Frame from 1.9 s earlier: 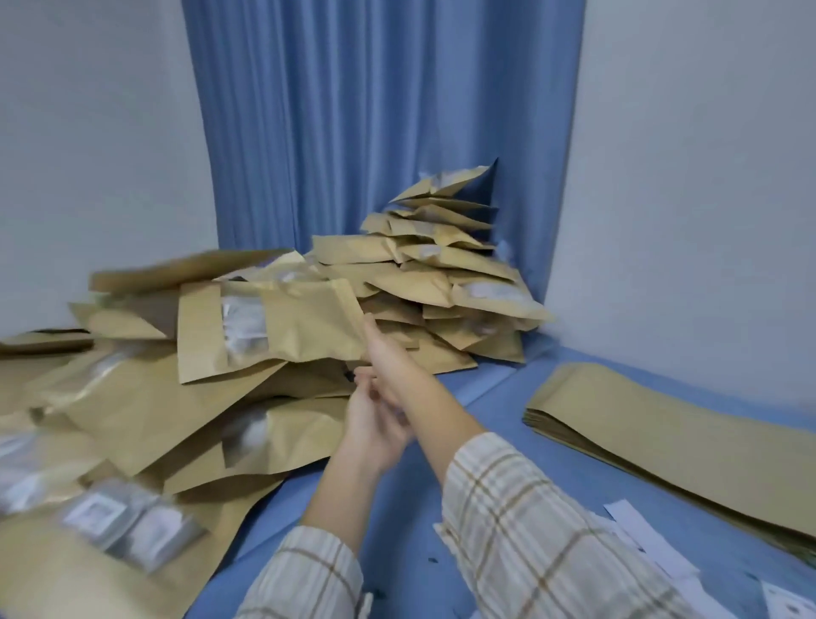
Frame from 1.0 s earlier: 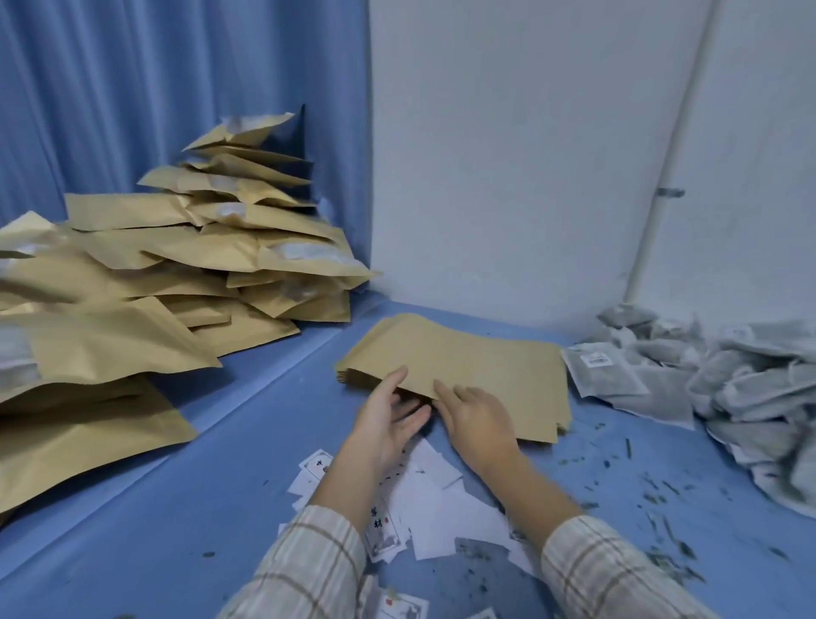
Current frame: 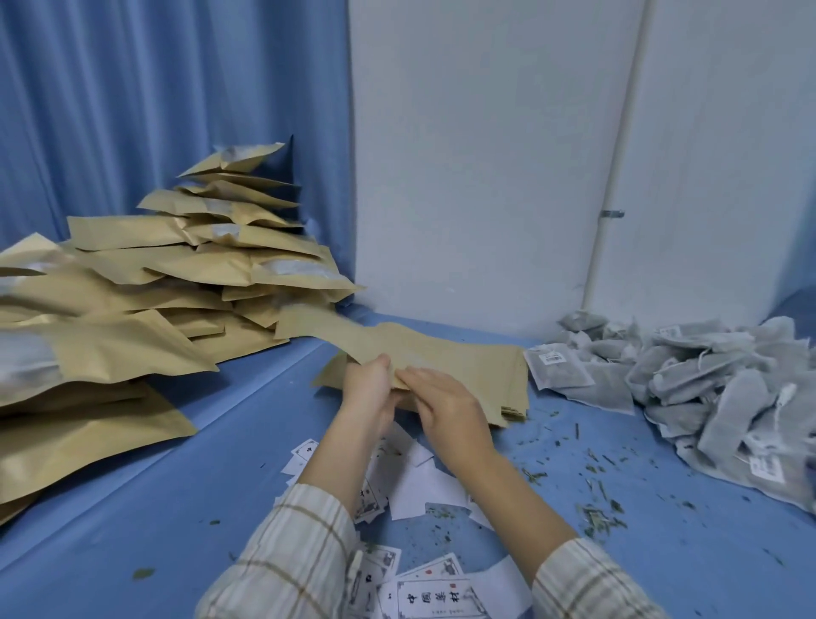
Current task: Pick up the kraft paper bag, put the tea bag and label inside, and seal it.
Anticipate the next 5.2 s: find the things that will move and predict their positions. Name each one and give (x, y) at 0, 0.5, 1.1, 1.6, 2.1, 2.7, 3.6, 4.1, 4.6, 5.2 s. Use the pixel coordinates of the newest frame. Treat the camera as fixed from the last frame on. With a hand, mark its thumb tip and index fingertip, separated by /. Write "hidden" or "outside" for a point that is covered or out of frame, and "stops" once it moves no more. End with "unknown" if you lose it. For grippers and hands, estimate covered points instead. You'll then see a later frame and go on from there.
kraft paper pouch with window: (395, 351) (369, 404) (368, 506) (386, 491) (389, 506) (380, 500) (450, 470) (527, 506) (529, 458) (576, 449)
left hand: (388, 358)/(396, 349) (345, 433)/(397, 373) (484, 531)/(447, 432) (495, 461)/(469, 432) (475, 459)/(472, 448) (443, 466)/(446, 476) (506, 506)/(503, 503) (588, 476)/(577, 383) (616, 437)/(602, 406) (622, 434)/(602, 396)
right hand: (419, 391)/(399, 368) (486, 388)/(468, 396) (473, 490)/(465, 487) (465, 478)/(459, 480) (453, 479)/(439, 474) (471, 471)/(455, 486) (504, 453)/(504, 471) unknown

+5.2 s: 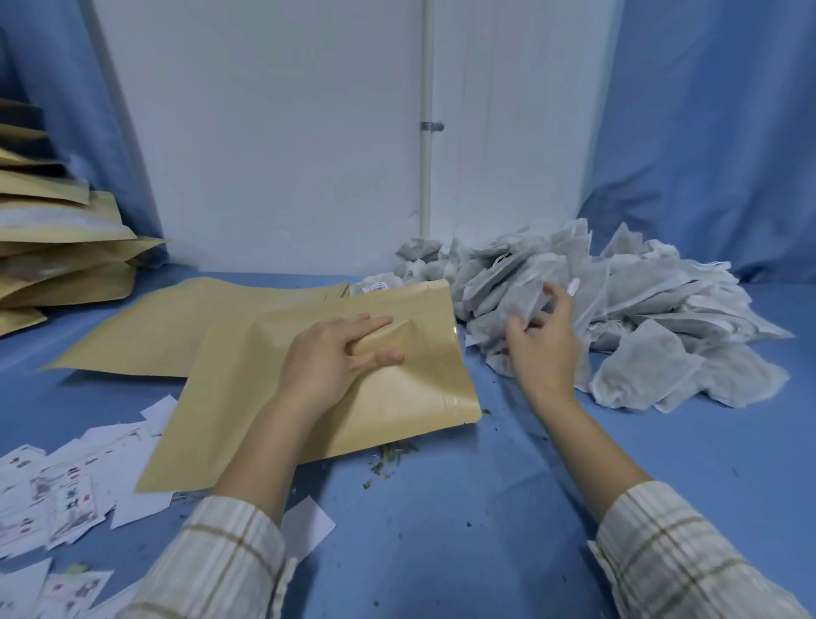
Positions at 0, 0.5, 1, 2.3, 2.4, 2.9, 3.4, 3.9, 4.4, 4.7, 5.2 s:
kraft paper pouch with window: (319, 380) (313, 370) (349, 381) (337, 382) (355, 385) (357, 375) (328, 388) (359, 387) (351, 394) (342, 391) (366, 380)
white mesh tea bag: (529, 296) (464, 332) hidden hidden hidden hidden hidden hidden hidden hidden hidden
white mesh tea bag: (587, 300) (587, 300) (587, 300) (532, 351) (524, 357) hidden hidden hidden hidden hidden hidden
white mesh tea bag: hidden hidden hidden hidden hidden (533, 354) (515, 346) hidden hidden hidden hidden
white mesh tea bag: hidden hidden hidden (646, 326) (646, 326) (646, 326) (646, 326) (646, 326) (635, 341) (559, 331) hidden
left hand: (405, 352)/(394, 316) (395, 334)/(381, 299) (435, 356)/(425, 316) (429, 347)/(414, 308) (447, 353)/(430, 313) (456, 345)/(446, 319) (424, 354)/(413, 324) (443, 359)/(442, 322) (442, 358)/(433, 328) (436, 350)/(424, 321) (457, 366)/(450, 333)
right hand: (518, 317)/(540, 285) (466, 350)/(455, 323) (467, 334)/(452, 340) (533, 327)/(521, 309) (497, 347)/(485, 333) (533, 337)/(517, 332) (532, 347)/(504, 336) (451, 388)/(437, 375) (573, 367)/(559, 348) (565, 296)/(584, 270) (459, 369)/(444, 350)

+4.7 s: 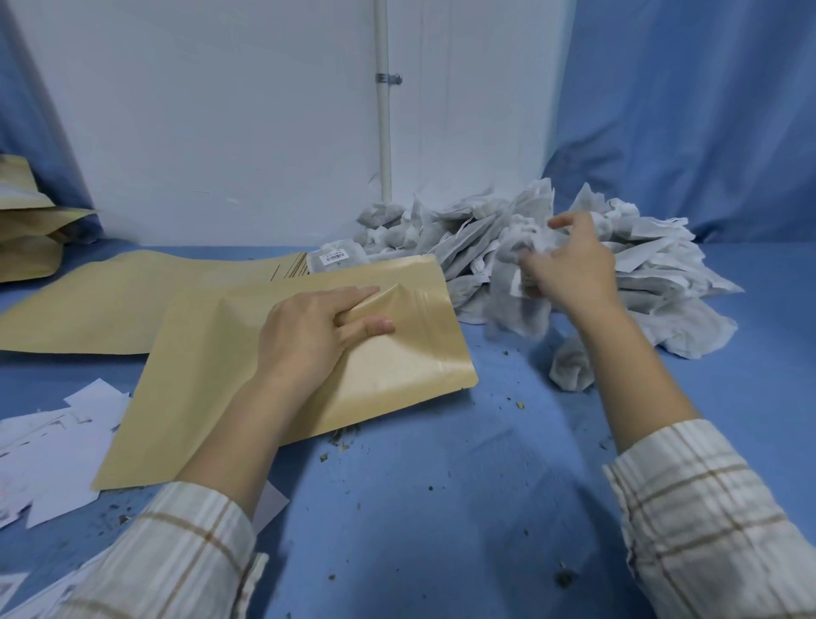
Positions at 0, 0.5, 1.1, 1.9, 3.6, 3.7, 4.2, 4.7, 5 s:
kraft paper pouch with window: (293, 361) (317, 347) (370, 372) (389, 383) outside outside outside outside outside
white mesh tea bag: (611, 332) (611, 332) (650, 334) hidden hidden hidden hidden hidden hidden
left hand: (393, 312)/(381, 283) (415, 327)/(408, 293) (475, 333)/(468, 339) (510, 356)/(510, 306) outside outside outside outside outside
right hand: (527, 253)/(546, 225) (420, 332)/(403, 313) (532, 340)/(503, 337) (510, 353)/(488, 326) outside (2, 467)/outside (88, 468)/(152, 440) (21, 438)/(39, 406) outside

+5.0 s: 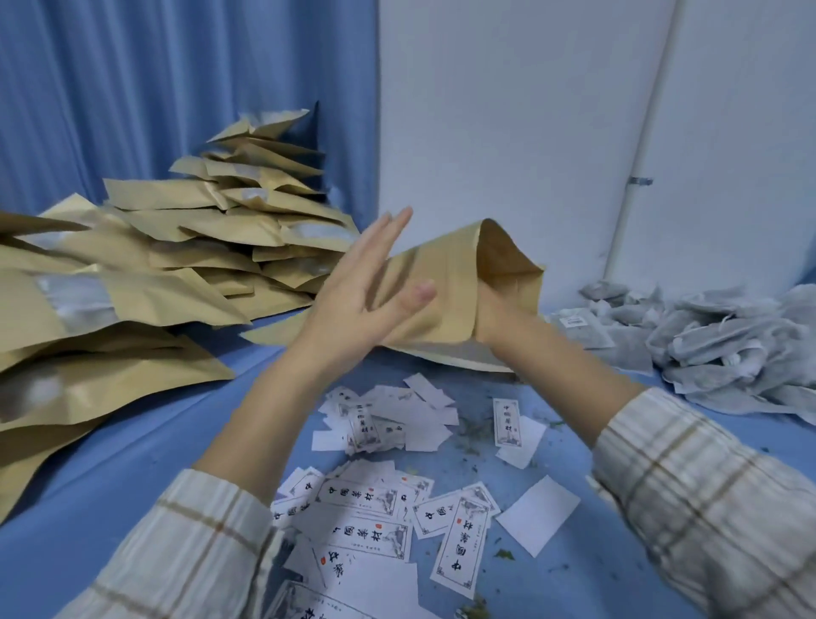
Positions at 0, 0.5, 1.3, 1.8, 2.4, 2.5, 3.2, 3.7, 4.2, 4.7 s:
kraft paper pouch with window: (408, 291) (453, 250) (522, 338) (533, 386) (516, 383) (512, 381) (531, 393) (526, 387) stops
left hand: (445, 284)/(420, 206) (436, 154)/(447, 135) (424, 190)/(443, 189) (469, 245)/(463, 249) (479, 241)/(471, 257) (472, 230)/(462, 254) (472, 233)/(458, 267) (460, 224)/(457, 261) (498, 242)/(486, 262) (444, 224)/(448, 265)
right hand: (429, 294)/(417, 299) (480, 150)/(503, 198) (604, 173)/(694, 176) (581, 236)/(624, 242) (484, 260)/(513, 261) (487, 259)/(530, 255) (485, 244)/(505, 254) (491, 241)/(556, 255) (501, 211)/(558, 248) (518, 208)/(570, 251)

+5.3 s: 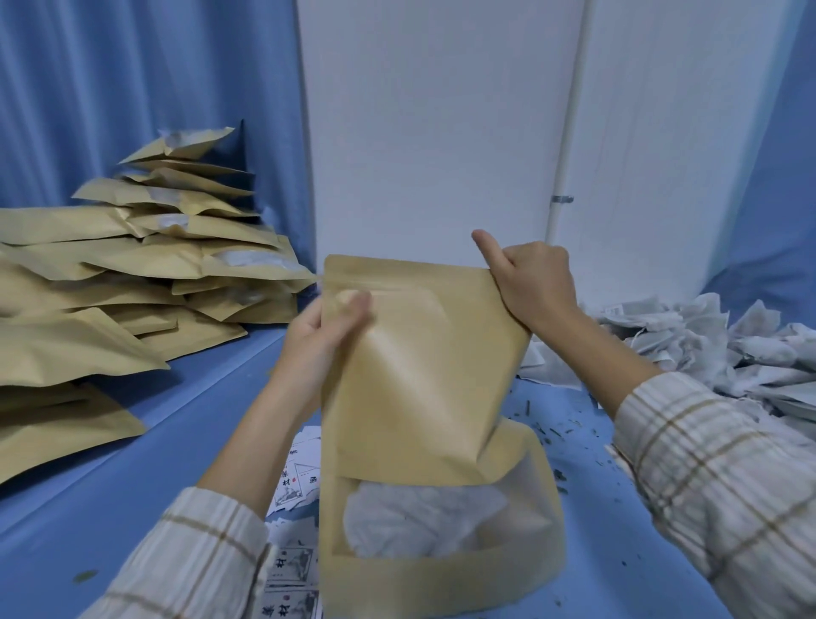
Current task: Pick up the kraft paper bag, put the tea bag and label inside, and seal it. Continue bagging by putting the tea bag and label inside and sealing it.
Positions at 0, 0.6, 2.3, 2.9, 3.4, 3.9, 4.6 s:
kraft paper pouch with window: (431, 431) (403, 399) outside (32, 388) stops
kraft paper pouch: hidden hidden (327, 354) (371, 352) (313, 320) (342, 369) (369, 443)
left hand: (377, 294)/(370, 318) (342, 332)/(341, 340) (51, 347)/(71, 334) (337, 383)/(336, 391) (319, 350)/(328, 344) (305, 402)/(341, 344) (460, 427)/(439, 421)
right hand: (478, 230)/(521, 281) (429, 331)/(455, 332) (16, 335)/(20, 361) (365, 395)/(377, 374) (345, 388)/(329, 351) (447, 367)/(433, 366) (426, 453)/(426, 449)

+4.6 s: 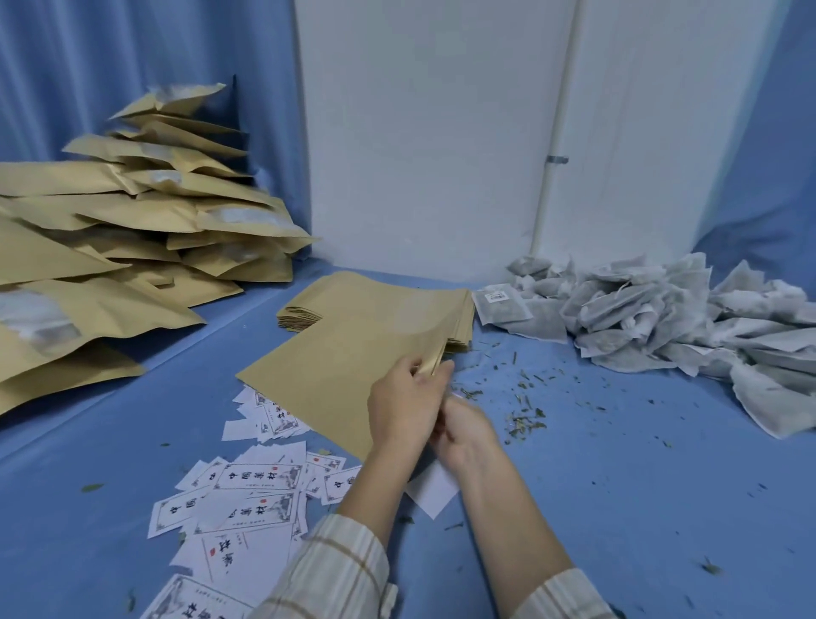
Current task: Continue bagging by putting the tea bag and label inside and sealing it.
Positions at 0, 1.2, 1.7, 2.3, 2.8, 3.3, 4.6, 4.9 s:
kraft paper pouch: (357, 366) (352, 369) (430, 375) (350, 371) (304, 381) (398, 315) (443, 307) (470, 311)
left hand: (445, 362)/(426, 359) (431, 379)/(421, 377) (484, 418)/(466, 413) (433, 378)/(440, 321) (382, 357)/(383, 317) (454, 305)/(448, 278) (488, 320)/(491, 287) (523, 308)/(518, 280)
right hand: (413, 388)/(412, 382) (445, 373)/(449, 378) unknown

